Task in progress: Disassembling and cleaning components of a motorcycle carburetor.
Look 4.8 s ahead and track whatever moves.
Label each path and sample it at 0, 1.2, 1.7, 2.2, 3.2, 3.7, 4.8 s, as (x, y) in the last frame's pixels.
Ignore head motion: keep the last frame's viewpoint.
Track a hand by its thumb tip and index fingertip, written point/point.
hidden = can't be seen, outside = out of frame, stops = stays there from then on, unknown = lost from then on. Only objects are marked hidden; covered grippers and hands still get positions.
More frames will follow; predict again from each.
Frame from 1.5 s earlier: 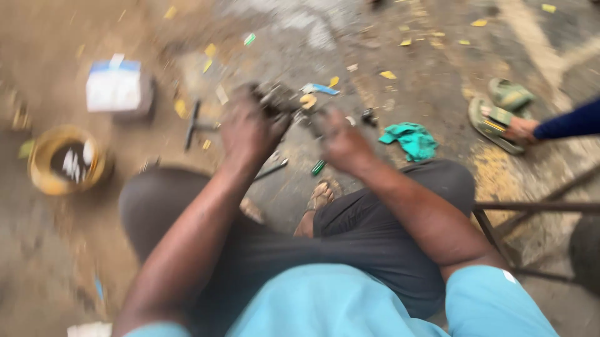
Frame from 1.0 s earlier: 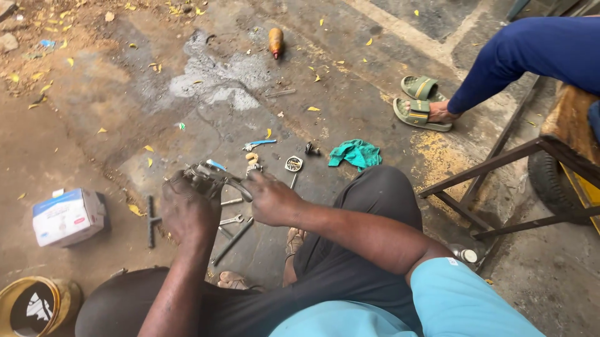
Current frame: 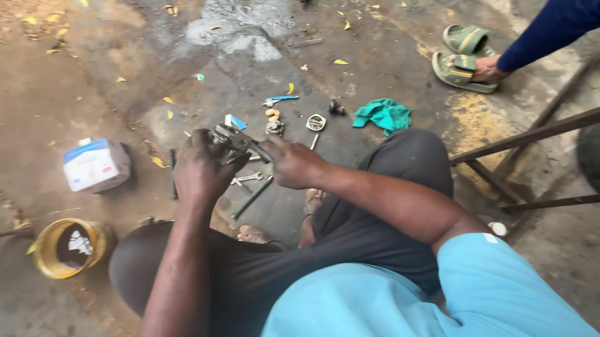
grey metal carburetor body: (228, 146) (232, 153) (230, 161) (224, 159) (226, 146) (191, 120) (235, 155)
silver metal pliers: (257, 149) (261, 134) (263, 140) (252, 139) (251, 137) (280, 180) (266, 214)
left hand: (247, 157)/(205, 133) (243, 172)/(220, 132) (234, 176)/(225, 137) (238, 169)/(217, 138) (244, 156)/(204, 139) (210, 136)/(178, 107) (208, 141)/(232, 138)
right hand: (280, 169)/(263, 143) (272, 140)/(250, 133) (280, 144)/(258, 140) (281, 156)/(259, 141) (277, 159)/(259, 138) (274, 192)/(280, 189) (257, 144)/(241, 120)

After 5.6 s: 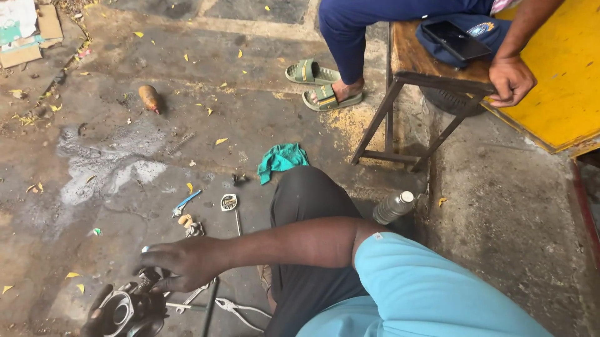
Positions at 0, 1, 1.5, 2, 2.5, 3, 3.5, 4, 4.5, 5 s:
grey metal carburetor body: (129, 307) (130, 324) (130, 332) (139, 329) (143, 322) (145, 319) (146, 318) (138, 316) (138, 325) (138, 326)
right hand: (158, 295)/(135, 273) (164, 311)/(137, 295) (162, 315)/(139, 294) (164, 314)/(143, 297) (166, 309)/(146, 285) (160, 300)/(152, 283) (153, 291)/(151, 283) (154, 311)/(132, 291) (158, 316)/(140, 293) (162, 318)/(139, 297)

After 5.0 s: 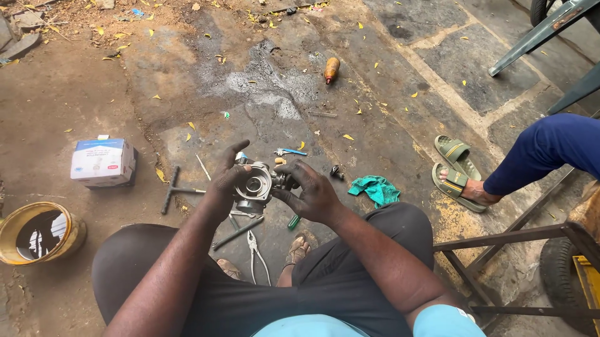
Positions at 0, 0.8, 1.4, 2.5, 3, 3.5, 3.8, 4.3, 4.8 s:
left hand: (246, 169)/(247, 143) (245, 167)/(246, 142) (247, 167)/(248, 140) (244, 173)/(247, 135) (243, 172)/(249, 136) (234, 159)/(252, 141) (241, 157)/(270, 155) (233, 145)/(272, 162) (244, 155)/(268, 162)
right hand: (273, 197)/(277, 171) (272, 196)/(278, 164) (283, 190)/(286, 165) (280, 191)/(285, 164) (276, 199)/(281, 171) (278, 199)/(289, 158) (276, 199)/(281, 159) (274, 194)/(281, 163) (270, 206)/(270, 170)

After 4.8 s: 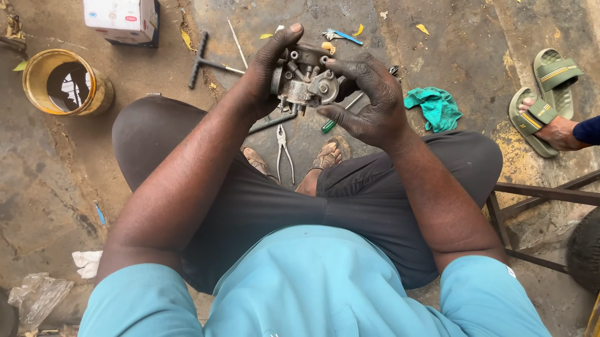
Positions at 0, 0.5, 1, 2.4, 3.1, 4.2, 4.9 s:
grey metal carburetor body: (306, 79) (305, 82) (310, 84) (308, 60) (317, 81) (306, 82) (322, 79)
left hand: (294, 34)/(321, 53) (296, 35)/(327, 53) (300, 38)/(325, 50) (311, 52)/(289, 31) (328, 75)/(314, 61) (316, 64)/(301, 49) (327, 83)/(318, 54)
right hand: (316, 115)/(327, 65) (320, 117)/(327, 64) (320, 124)/(343, 71) (325, 79)/(345, 53) (338, 87)/(353, 56) (323, 88)/(332, 58) (341, 83)/(347, 61)

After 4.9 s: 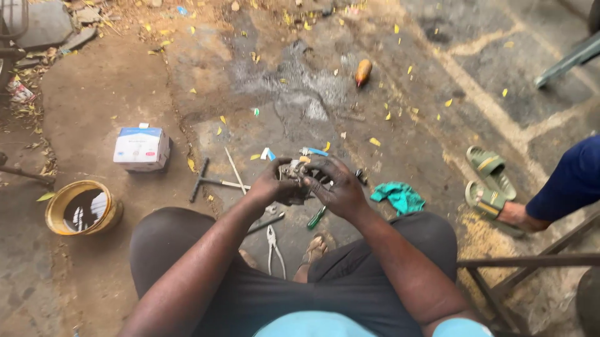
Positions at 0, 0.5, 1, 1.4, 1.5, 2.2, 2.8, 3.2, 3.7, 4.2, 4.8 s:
grey metal carburetor body: (294, 180) (285, 173) (287, 171) (298, 178) (300, 180) (299, 177) (289, 175) (294, 173) (287, 173) (264, 163) (257, 161)
left hand: (299, 182)/(291, 162) (286, 173)/(279, 157) (287, 174)/(277, 155) (298, 185)/(293, 160) (299, 186)/(294, 160) (297, 182)/(291, 161) (294, 179)/(287, 159) (294, 178)/(290, 161) (290, 177)/(278, 158) (269, 166)/(258, 148) (251, 169)/(249, 146)
right hand: (307, 181)/(308, 165) (347, 241)/(325, 206) (319, 209)/(315, 181) (311, 196)/(306, 166) (311, 196)/(305, 168) (311, 194)/(307, 166) (306, 190)/(306, 167) (306, 191)/(301, 162) (303, 189)/(312, 162) (318, 177)/(323, 162) (280, 257)/(277, 254)

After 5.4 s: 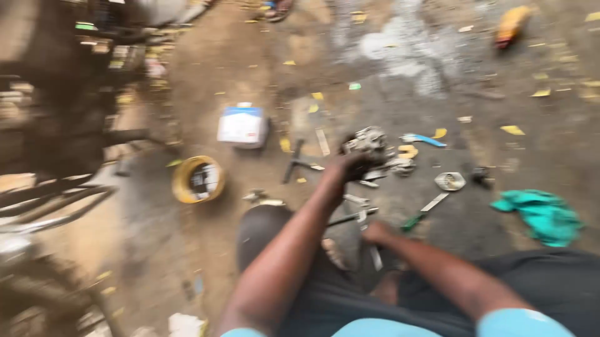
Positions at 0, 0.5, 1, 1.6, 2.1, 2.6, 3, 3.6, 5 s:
grey metal carburetor body: (367, 150) (323, 155) (343, 169) (367, 170) (360, 164) (375, 179) (366, 170) (361, 169) (363, 226)
silver metal pliers: (369, 236) (398, 211) (404, 193) (397, 199) (415, 198) (403, 214) (460, 190) (449, 216) (408, 237)
left hand: (344, 155)/(348, 149) (338, 166)/(336, 150) (347, 171)/(337, 153) (361, 167)/(351, 151) (372, 172)/(350, 148) (383, 183)/(375, 159) (373, 173)/(364, 150) (365, 174)/(352, 150) (360, 221)/(378, 202)
right hand: (354, 239)/(359, 237) (386, 211)/(378, 205) (419, 198)/(420, 176) (417, 207)/(402, 186) (417, 205)/(420, 178) (440, 206)/(419, 182) (458, 179)/(462, 170) (444, 192)/(441, 184) (440, 211)/(431, 210)

